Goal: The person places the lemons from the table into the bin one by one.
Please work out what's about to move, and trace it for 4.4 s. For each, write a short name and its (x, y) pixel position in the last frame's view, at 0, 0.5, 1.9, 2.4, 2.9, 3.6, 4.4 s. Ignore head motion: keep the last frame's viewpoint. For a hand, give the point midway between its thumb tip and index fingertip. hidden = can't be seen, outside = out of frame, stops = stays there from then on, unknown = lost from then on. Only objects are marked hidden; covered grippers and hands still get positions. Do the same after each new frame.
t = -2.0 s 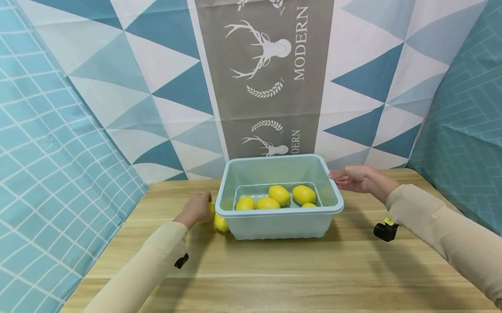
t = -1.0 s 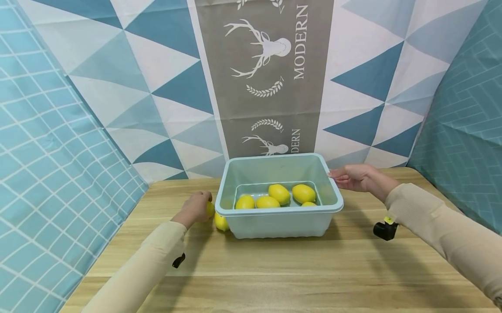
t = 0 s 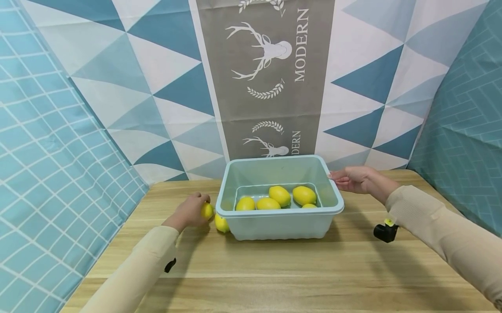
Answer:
yellow lemon: (206, 211) (204, 211) (200, 207) (198, 204) (198, 201) (199, 199) (200, 194)
left hand: (202, 214) (201, 214) (194, 212) (192, 208) (192, 206) (192, 204) (194, 200)

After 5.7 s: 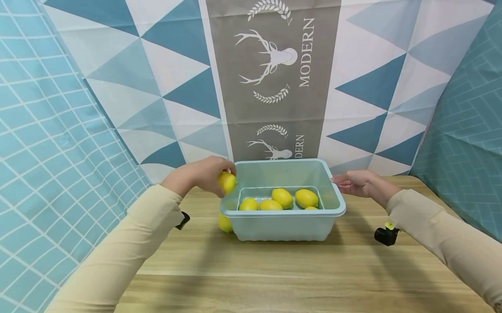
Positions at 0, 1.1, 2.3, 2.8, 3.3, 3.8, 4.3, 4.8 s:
yellow lemon: (227, 183) (252, 172) (261, 196) stops
left hand: (223, 186) (249, 175) (261, 167) (233, 154) (218, 170) (215, 194) (219, 210) (219, 219)

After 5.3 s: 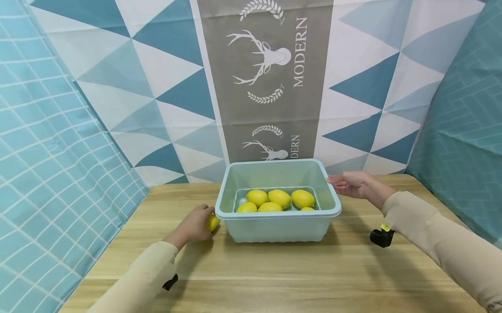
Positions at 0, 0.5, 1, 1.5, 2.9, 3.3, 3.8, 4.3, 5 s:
yellow lemon: (211, 223) (209, 223) (207, 223) (204, 222) (196, 213) (197, 211) (197, 202) (199, 192) (215, 183)
left hand: (208, 226) (204, 225) (203, 227) (202, 225) (191, 218) (192, 217) (191, 208) (195, 199) (210, 189)

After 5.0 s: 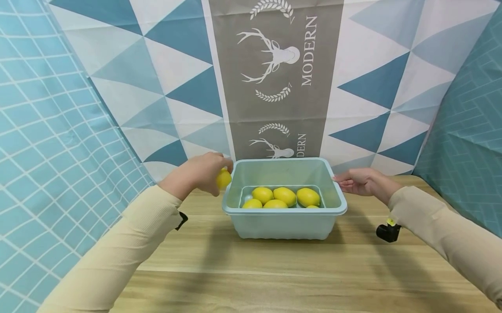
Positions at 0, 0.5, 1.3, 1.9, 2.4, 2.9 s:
yellow lemon: (223, 179) (234, 167) (259, 163) (270, 179) (260, 183) (245, 191)
left hand: (217, 185) (229, 172) (258, 168) (270, 183) (272, 179) (245, 170)

